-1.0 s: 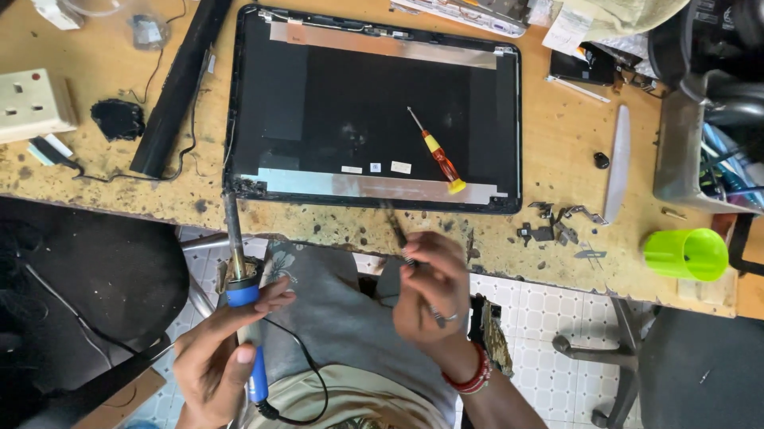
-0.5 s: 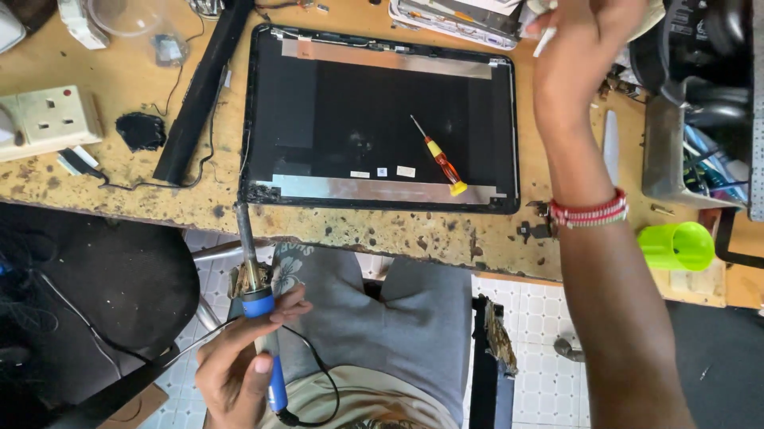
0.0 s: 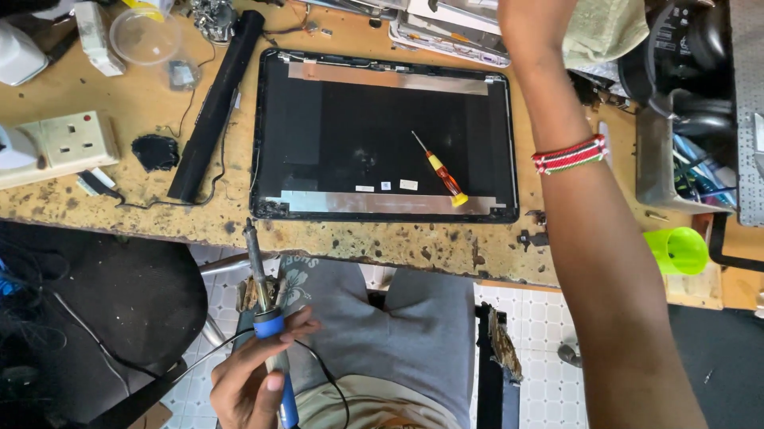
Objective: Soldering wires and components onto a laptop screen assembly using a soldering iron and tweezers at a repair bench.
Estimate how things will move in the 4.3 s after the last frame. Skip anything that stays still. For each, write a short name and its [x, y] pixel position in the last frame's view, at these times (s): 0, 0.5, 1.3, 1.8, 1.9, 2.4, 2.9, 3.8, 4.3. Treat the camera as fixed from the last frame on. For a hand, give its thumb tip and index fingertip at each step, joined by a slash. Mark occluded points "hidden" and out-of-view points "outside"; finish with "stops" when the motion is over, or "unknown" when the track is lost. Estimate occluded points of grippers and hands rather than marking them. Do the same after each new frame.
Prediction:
blue-handled soldering iron: [269, 324] [267, 323] [283, 332] [257, 331] [259, 330] [265, 323] [257, 333] [247, 329] [271, 316]
black metal tweezers: [499, 176] [523, 120] [508, 27] outside outside [490, 48] outside [465, 2] [475, 163]
left hand: [279, 369]/[287, 334] [280, 366]/[288, 332] [300, 378]/[307, 340] [275, 375]/[279, 338] [276, 375]/[283, 338] [280, 370]/[287, 329] [269, 381]/[279, 339] [261, 376]/[272, 333] [285, 359]/[292, 320]
right hand: outside/[519, 1] [493, 109]/[496, 103] [523, 10]/[509, 12] outside outside [471, 45]/outside outside outside [473, 168]/[470, 162]

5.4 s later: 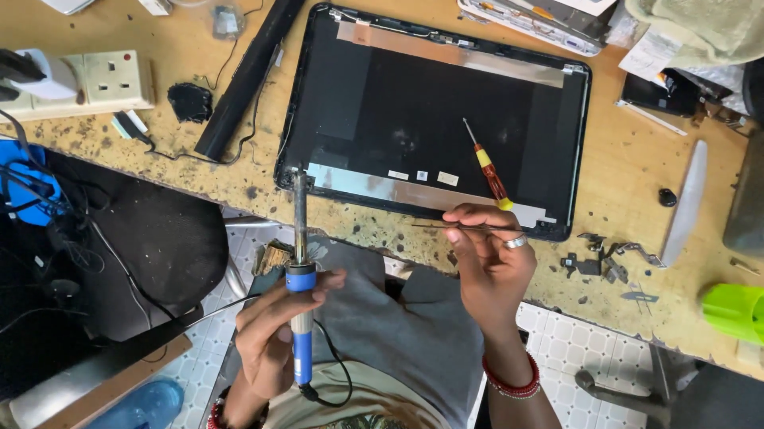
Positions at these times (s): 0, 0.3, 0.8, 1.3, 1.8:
blue-handled soldering iron: [301, 279] [301, 280] [306, 283] [317, 285] [322, 291]
black metal tweezers: [468, 228] [438, 227] [432, 227] [435, 229] [447, 226]
left hand: [287, 333]/[326, 300] [296, 316]/[325, 303] [300, 312]/[328, 305] [308, 316]/[339, 309] [340, 323]/[341, 315]
right hand: [453, 230]/[462, 224] [425, 232]/[434, 226] [423, 231]/[430, 224] [420, 230]/[426, 227] [434, 229]/[442, 223]

